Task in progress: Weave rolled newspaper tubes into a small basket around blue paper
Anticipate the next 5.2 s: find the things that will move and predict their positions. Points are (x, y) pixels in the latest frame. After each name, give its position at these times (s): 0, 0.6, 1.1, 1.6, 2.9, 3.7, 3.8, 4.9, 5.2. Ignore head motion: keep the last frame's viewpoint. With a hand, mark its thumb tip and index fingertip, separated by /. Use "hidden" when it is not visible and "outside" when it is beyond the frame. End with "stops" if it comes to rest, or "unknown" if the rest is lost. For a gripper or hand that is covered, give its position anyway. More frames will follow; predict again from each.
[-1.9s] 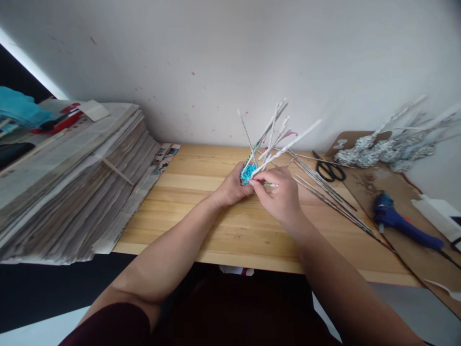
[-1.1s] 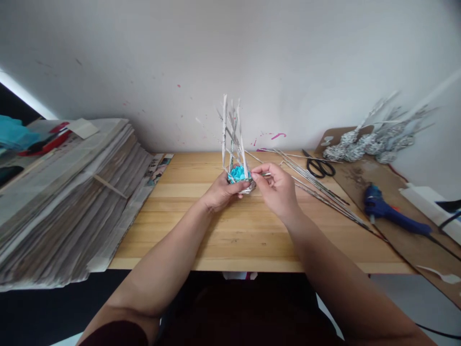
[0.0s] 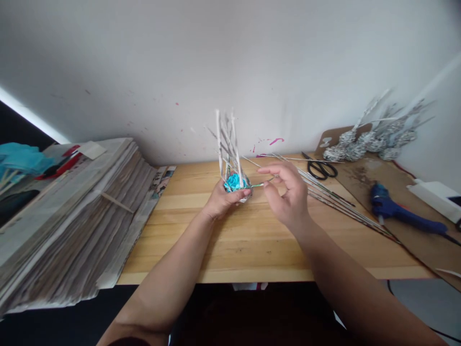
left hand: (251, 190)/(244, 181) (259, 206)/(245, 184) (251, 194)/(241, 181) (249, 195)/(240, 167) (251, 194)/(243, 171) (256, 208)/(250, 185) (254, 204)/(249, 182) (244, 181)/(242, 183) (244, 182)/(243, 180)
right hand: (262, 182)/(255, 178) (246, 192)/(243, 195) (254, 180)/(259, 194) (247, 185)/(251, 186) (245, 191)/(253, 188) (249, 189)/(250, 190) (250, 184)/(254, 187) (266, 168)/(254, 182) (249, 181)/(245, 180)

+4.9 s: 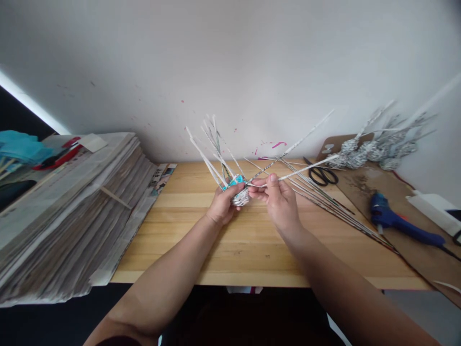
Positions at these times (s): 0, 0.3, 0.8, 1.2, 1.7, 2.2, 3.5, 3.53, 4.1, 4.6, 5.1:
woven newspaper basket with blue paper center: (237, 187) (238, 189) (236, 189) (239, 188) (244, 193) (242, 191) (240, 188) (239, 188) (241, 186) (239, 185) (244, 190)
left hand: (246, 183)/(243, 185) (247, 184)/(244, 182) (248, 185)/(243, 180) (253, 194)/(244, 182) (260, 210)/(253, 188) (259, 208)/(252, 191) (251, 194)/(247, 184) (250, 194)/(248, 184) (234, 182)/(245, 179) (245, 180)/(245, 177) (250, 194)/(251, 183)
right hand: (270, 171)/(256, 184) (252, 184)/(247, 182) (255, 188)/(248, 188) (256, 187)/(253, 188) (257, 187)/(256, 185) (253, 194)/(249, 193) (253, 195)/(246, 187) (253, 195)/(245, 187) (246, 197)/(244, 187) (248, 192)/(246, 187) (256, 188)/(251, 179)

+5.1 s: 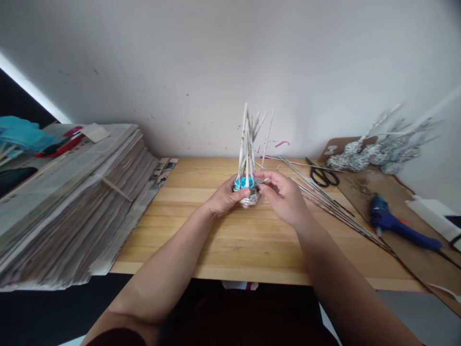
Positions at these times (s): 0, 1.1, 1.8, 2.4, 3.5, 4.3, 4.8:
woven newspaper basket with blue paper center: (246, 187) (247, 188) (245, 188) (246, 188) (247, 184) (246, 182) (241, 178)
left hand: (252, 191)/(253, 180) (257, 191)/(253, 183) (256, 194)/(252, 180) (253, 185)/(251, 179) (260, 199)/(245, 175) (259, 188)/(247, 173) (247, 173)/(244, 174)
right hand: (258, 185)/(254, 176) (253, 184)/(259, 186) (256, 182)/(253, 173) (257, 185)/(258, 186) (258, 182)/(259, 187) (252, 185)/(254, 189) (258, 178)/(257, 184)

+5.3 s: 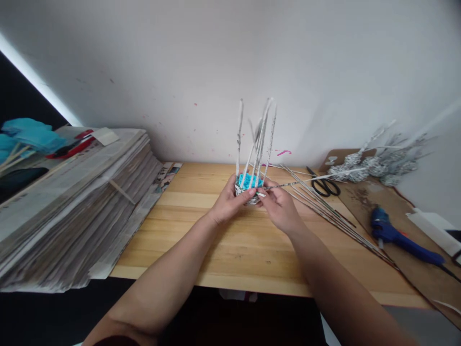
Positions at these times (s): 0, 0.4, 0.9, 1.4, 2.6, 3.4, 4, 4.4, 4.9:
left hand: (256, 190)/(250, 176) (259, 192)/(249, 178) (264, 197)/(249, 177) (265, 198)/(255, 177) (258, 189)/(252, 178) (243, 177)/(251, 176) (247, 180)/(255, 176) (255, 185)/(253, 184) (258, 190)/(255, 188)
right hand: (256, 189)/(252, 179) (258, 189)/(250, 182) (259, 190)/(252, 180) (259, 186)/(250, 180) (262, 184)/(252, 176) (260, 183)/(250, 179) (260, 183)/(253, 176) (256, 186)/(249, 180) (257, 187)/(250, 192)

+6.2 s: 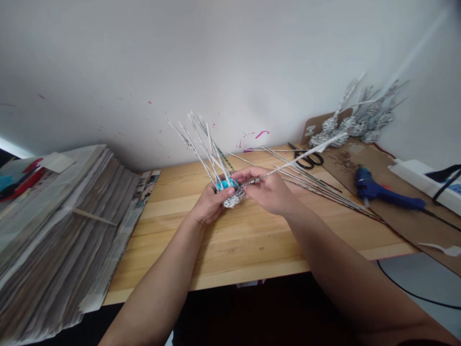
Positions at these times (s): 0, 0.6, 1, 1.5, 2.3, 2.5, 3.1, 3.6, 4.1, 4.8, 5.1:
left hand: (236, 189)/(236, 177) (245, 200)/(238, 179) (246, 200)/(237, 179) (246, 201)/(240, 181) (240, 191)/(240, 181) (237, 187)/(240, 181) (236, 185)/(229, 179) (235, 184)/(229, 178) (235, 186)/(232, 179) (238, 193)/(233, 171) (240, 195)/(233, 170)
right hand: (243, 188)/(232, 181) (236, 185)/(237, 184) (238, 183)/(237, 185) (236, 188)/(235, 188) (236, 182)/(244, 181) (238, 193)/(244, 185) (232, 183)/(240, 188) (239, 182)/(237, 181) (235, 185)/(241, 183) (236, 179)/(240, 171) (234, 182)/(236, 176)

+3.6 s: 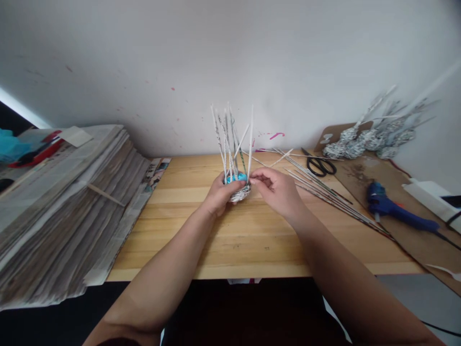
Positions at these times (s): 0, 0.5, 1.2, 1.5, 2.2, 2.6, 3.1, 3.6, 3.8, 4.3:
left hand: (249, 181)/(241, 175) (250, 184)/(244, 176) (253, 191)/(247, 169) (254, 193)/(247, 167) (249, 182)/(241, 167) (250, 191)/(241, 168) (253, 194)/(247, 171) (259, 200)/(253, 176) (258, 202)/(251, 174) (260, 201)/(249, 179)
right hand: (252, 180)/(250, 179) (248, 182)/(254, 181) (251, 177)/(254, 169) (249, 179)/(250, 173) (249, 179)/(247, 167) (255, 176)/(262, 156) (255, 177)/(251, 176) (253, 180)/(246, 175) (253, 177)/(257, 174) (255, 176)/(254, 174)

